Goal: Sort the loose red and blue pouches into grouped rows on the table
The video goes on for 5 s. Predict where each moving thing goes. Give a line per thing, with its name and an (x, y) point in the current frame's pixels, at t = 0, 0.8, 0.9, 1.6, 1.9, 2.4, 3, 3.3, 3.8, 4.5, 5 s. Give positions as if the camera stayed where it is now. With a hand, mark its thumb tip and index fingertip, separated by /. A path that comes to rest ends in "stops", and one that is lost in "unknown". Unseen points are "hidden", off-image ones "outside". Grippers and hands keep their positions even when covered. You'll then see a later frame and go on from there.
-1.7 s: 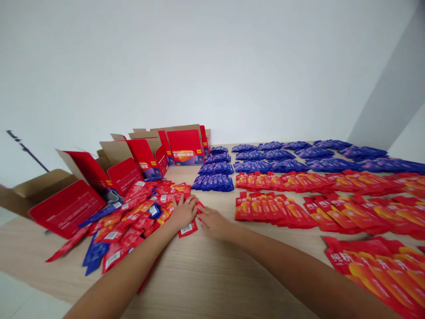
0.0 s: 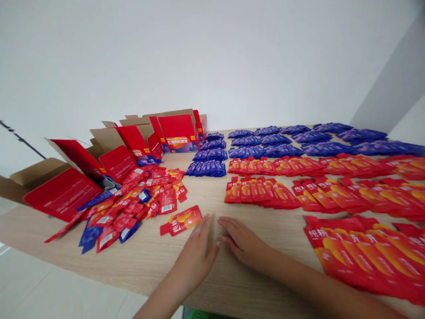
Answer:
red pouch: (183, 221) (236, 213) (241, 201) (235, 209) (235, 236) (234, 241) stops
row of overlapping red pouches: (260, 193) (260, 193) (260, 193) (260, 193) (260, 193) (258, 192) (260, 185) (264, 185) (263, 187) stops
left hand: (212, 239)/(209, 216) (227, 200)/(223, 193) (219, 187)/(217, 186) (236, 225)/(235, 225) (223, 215)/(212, 222) (244, 205)/(236, 183) (262, 201)/(249, 179) (266, 202)/(254, 178) (263, 201)/(254, 177) (248, 200)/(246, 179) (239, 190)/(244, 180)
right hand: (226, 241)/(217, 224) (242, 204)/(246, 214) (251, 197)/(253, 206) (236, 213)/(235, 220) (240, 227)/(250, 242) (278, 190)/(285, 183) (262, 181)/(269, 174) (268, 182)/(274, 175) (271, 180)/(275, 175) (231, 245)/(223, 230) (222, 250)/(217, 228)

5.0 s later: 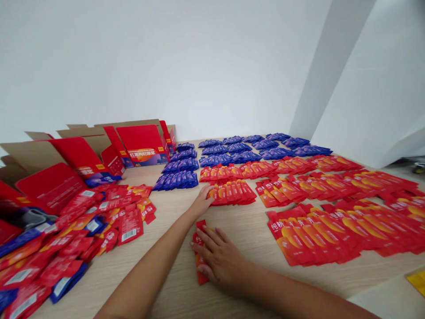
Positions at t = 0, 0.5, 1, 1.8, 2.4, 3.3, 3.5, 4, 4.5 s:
red pouch: hidden hidden hidden hidden (145, 206) (181, 212) (208, 223) (209, 225) (206, 219)
left hand: (211, 199)/(215, 187) (212, 200)/(214, 188) (213, 203)/(216, 187) (209, 203)/(213, 188) (168, 211)/(156, 204) (175, 218)/(173, 210) (194, 223)/(192, 209) (209, 210)/(206, 218) (201, 205)/(196, 212)
right hand: (197, 268)/(191, 244) (201, 256)/(197, 235) (201, 257)/(198, 238) (202, 258)/(198, 238) (202, 265)/(193, 250) (212, 241)/(206, 218) (210, 228)/(207, 213) (208, 230)/(207, 235) (205, 239)/(204, 240)

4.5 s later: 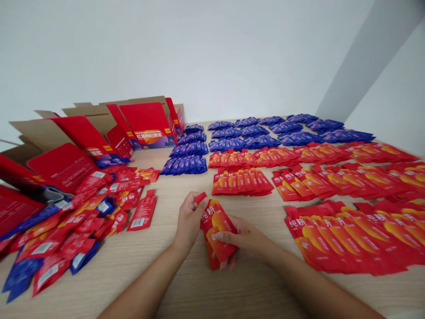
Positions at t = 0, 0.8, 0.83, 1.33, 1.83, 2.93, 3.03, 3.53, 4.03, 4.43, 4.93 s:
red pouch: (218, 229) (236, 217) (238, 216) (225, 243) (236, 247) stops
red pouch: (143, 213) (143, 213) (143, 213) (143, 213) (163, 193) (236, 249) (241, 240) (247, 243) (257, 242) (256, 248) (256, 248)
left hand: (209, 196)/(204, 202) (238, 228)/(217, 246) (234, 225)/(214, 244) (206, 223)/(203, 232) (169, 199)/(169, 191) (245, 241)/(241, 241) (248, 250)/(246, 258) (239, 233)/(228, 262) (261, 284)/(266, 245) (274, 292)/(265, 246) (186, 184)/(188, 176)
right hand: (213, 236)/(212, 233) (235, 200)/(235, 202) (235, 200)/(235, 201) (224, 225)/(219, 209) (210, 256)/(206, 231) (241, 199)/(245, 216) (244, 194)/(248, 211) (237, 198)/(241, 207) (247, 193)/(240, 195) (248, 192)/(241, 195) (229, 212)/(223, 213)

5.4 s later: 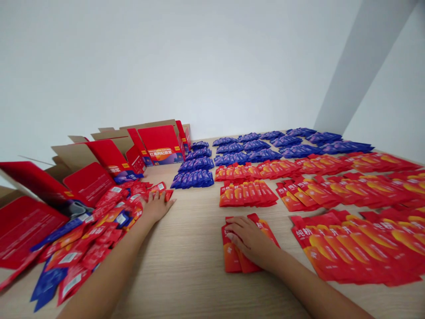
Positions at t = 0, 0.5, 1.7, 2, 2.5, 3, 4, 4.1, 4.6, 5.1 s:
red pouch: (163, 194) (194, 211) (236, 206) (226, 214) (246, 232) (249, 243) (253, 263) stops
red pouch: (157, 188) (157, 188) (157, 188) (157, 188) (157, 188) (157, 188) hidden hidden (245, 204) (235, 209)
left hand: (173, 199)/(164, 192) (195, 223)/(200, 211) (214, 210)/(216, 205) (240, 230)/(232, 243) (250, 244)/(243, 272) (205, 203)/(206, 213) unknown
right hand: (229, 233)/(224, 232) (231, 230)/(225, 231) (238, 218)/(236, 222) (232, 224)/(238, 236) (244, 210)/(248, 224) unknown

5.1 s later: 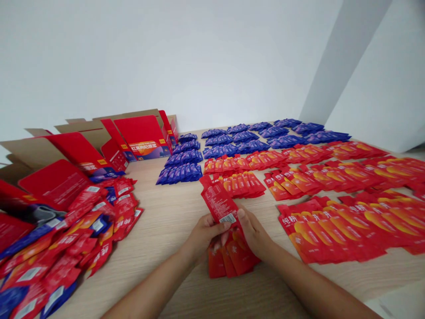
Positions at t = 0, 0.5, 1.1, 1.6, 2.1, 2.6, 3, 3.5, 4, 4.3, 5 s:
red pouch: (221, 205) (242, 219) (243, 236) hidden hidden hidden hidden hidden hidden hidden hidden
red pouch: hidden hidden hidden hidden (141, 187) (220, 216) (228, 210) (236, 220) (244, 228) (240, 247) (241, 251)
red pouch: hidden hidden hidden hidden hidden (156, 210) (156, 210) (156, 210) (156, 210) (157, 206) (223, 218)
left hand: (233, 223)/(227, 230) (239, 227)/(237, 255) (224, 223)/(230, 223) (153, 198)/(141, 190) (140, 197)/(140, 191) (205, 205)/(206, 213) (232, 215)/(233, 217) (243, 241)/(231, 239) (201, 203)/(196, 213) (165, 213)/(159, 206) (221, 215)/(222, 212)
right hand: (237, 206)/(223, 216) (238, 203)/(234, 195) (234, 218)/(230, 209) (219, 236)/(219, 216) (220, 225)/(220, 211) (225, 219)/(223, 200) (236, 202)/(233, 212) (235, 204)/(235, 206) (238, 202)/(239, 206) (233, 218)/(228, 205) (232, 212)/(229, 199)

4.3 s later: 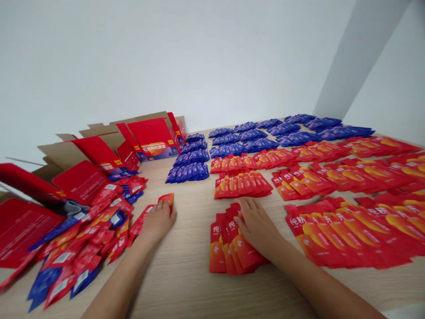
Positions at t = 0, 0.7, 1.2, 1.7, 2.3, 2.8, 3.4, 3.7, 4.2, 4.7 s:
red pouch: (165, 203) (225, 215) (226, 206) (214, 207) (225, 205) (252, 225) (260, 230) (264, 239) (264, 239) hidden
red pouch: (140, 221) (140, 221) (140, 221) (140, 221) (140, 221) (160, 211) (180, 202) (239, 198) (235, 202) (239, 210)
left hand: (173, 209)/(168, 203) (224, 213)/(226, 210) (213, 195)/(206, 207) (222, 200)/(221, 202) (241, 228)/(233, 236) (166, 210)/(160, 203) (179, 198)/(182, 198) (217, 209)/(221, 211) (226, 218)/(233, 206) (242, 224)/(233, 228)
right hand: (238, 216)/(233, 203) (236, 210)/(233, 197) (240, 200)/(241, 205) (239, 218)/(222, 212) (236, 207)/(236, 216) (248, 202)/(243, 199) (248, 210)/(249, 207) (249, 194)/(232, 212) (240, 202)/(231, 207) (248, 193)/(248, 195)

